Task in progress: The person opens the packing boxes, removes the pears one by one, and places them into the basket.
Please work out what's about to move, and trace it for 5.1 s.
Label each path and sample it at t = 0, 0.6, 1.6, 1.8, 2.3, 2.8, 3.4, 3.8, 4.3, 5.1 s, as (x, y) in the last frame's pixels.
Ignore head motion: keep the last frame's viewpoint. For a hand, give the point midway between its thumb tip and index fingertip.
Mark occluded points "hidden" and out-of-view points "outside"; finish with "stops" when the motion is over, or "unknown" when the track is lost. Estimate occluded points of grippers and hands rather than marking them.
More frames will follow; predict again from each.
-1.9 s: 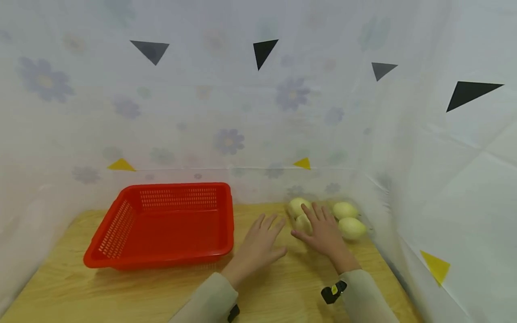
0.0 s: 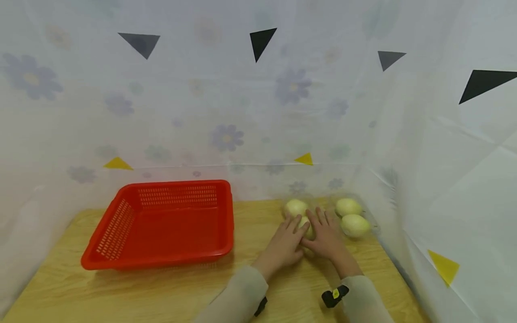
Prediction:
clear plastic clamshell box: (301, 218) (293, 224) (288, 232) (287, 234) (285, 235) (283, 237) (278, 243) (279, 249) (278, 253) (274, 251)
yellow pear: (296, 210) (288, 217) (282, 225) (280, 226) (279, 228) (276, 229) (271, 233) (269, 239) (266, 246) (263, 248)
yellow pear: (304, 226) (298, 233) (295, 242) (294, 244) (292, 246) (289, 248) (287, 252) (287, 259) (287, 263) (284, 258)
left hand: (308, 236) (303, 248) (299, 259) (299, 261) (297, 264) (295, 267) (289, 261) (285, 253) (280, 258) (274, 258)
right hand: (305, 225) (300, 232) (295, 242) (295, 243) (292, 245) (288, 246) (287, 251) (289, 257) (291, 262) (280, 258)

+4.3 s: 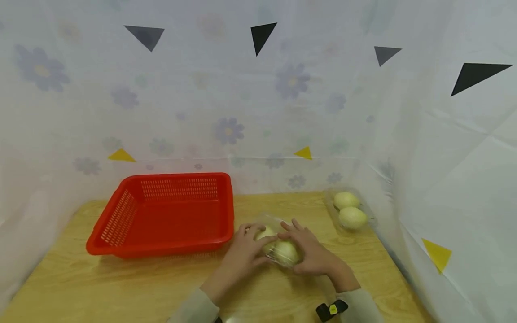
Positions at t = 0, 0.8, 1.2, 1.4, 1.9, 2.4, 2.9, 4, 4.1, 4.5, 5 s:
yellow pear: (285, 253) (283, 248) (281, 247) (279, 247) (279, 244) (280, 240) stops
left hand: (278, 248) (273, 248) (272, 249) (270, 249) (270, 244) (286, 265) (286, 263) (297, 257) stops
right hand: (288, 253) (278, 248) (278, 248) (277, 248) (277, 244) (278, 243) (283, 244) (282, 240) (281, 237) (297, 220) (304, 230)

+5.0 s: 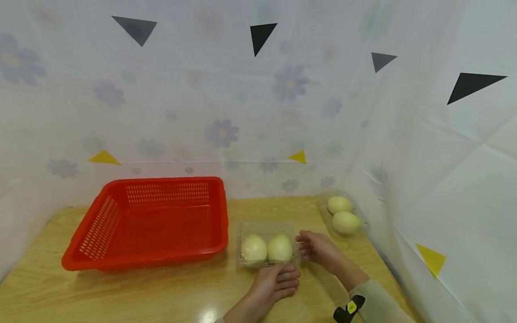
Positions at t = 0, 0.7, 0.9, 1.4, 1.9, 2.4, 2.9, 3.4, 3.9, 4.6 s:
left hand: (293, 267) (294, 267) (293, 268) (293, 267) (293, 267) (292, 263) (285, 265) (273, 264) stops
right hand: (300, 236) (295, 245) (295, 245) (295, 245) (295, 246) (291, 238) (292, 240) (293, 240) (293, 240) (259, 253)

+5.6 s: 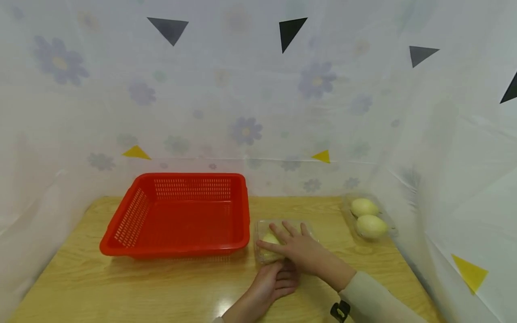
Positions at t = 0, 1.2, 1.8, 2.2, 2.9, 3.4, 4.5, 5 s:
clear plastic clamshell box: (284, 244) (286, 242) (286, 239) (287, 239) (285, 236) (284, 234) stops
right hand: (273, 252) (291, 217) (311, 207) (313, 208) (313, 205) (308, 211) (301, 215) (299, 232)

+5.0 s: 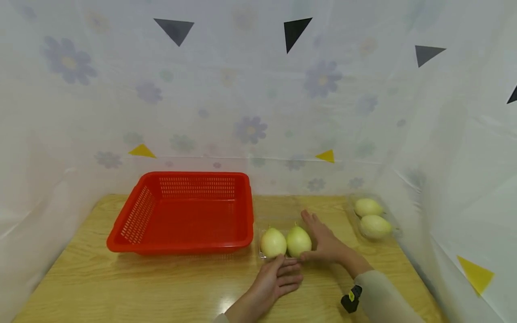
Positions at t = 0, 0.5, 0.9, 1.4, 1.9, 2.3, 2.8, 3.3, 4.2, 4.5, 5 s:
yellow pear: (273, 243) (273, 243) (273, 243) (276, 239) (276, 235) (278, 227) (251, 211) (229, 215) (229, 228) stops
left hand: (292, 258) (310, 265) (294, 237) (290, 239) (289, 237) (290, 229) (263, 215) (242, 216) (242, 225) (242, 228) (241, 229)

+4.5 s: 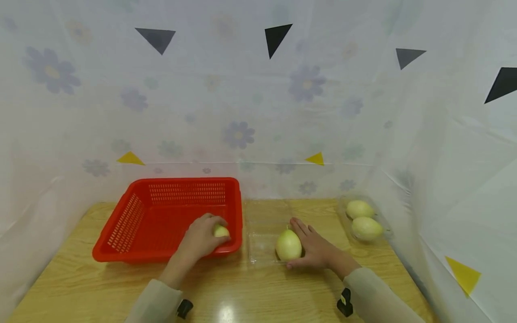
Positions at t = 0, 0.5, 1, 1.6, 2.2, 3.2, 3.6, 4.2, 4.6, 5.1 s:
yellow pear: (288, 246) (288, 246) (288, 246) (288, 246) (289, 246) (288, 244) (288, 243) (286, 240) (276, 238) (260, 232)
left hand: (231, 233) (230, 234) (229, 233) (259, 231) (292, 244) (292, 236) (292, 236) (293, 239) (285, 236) (268, 233)

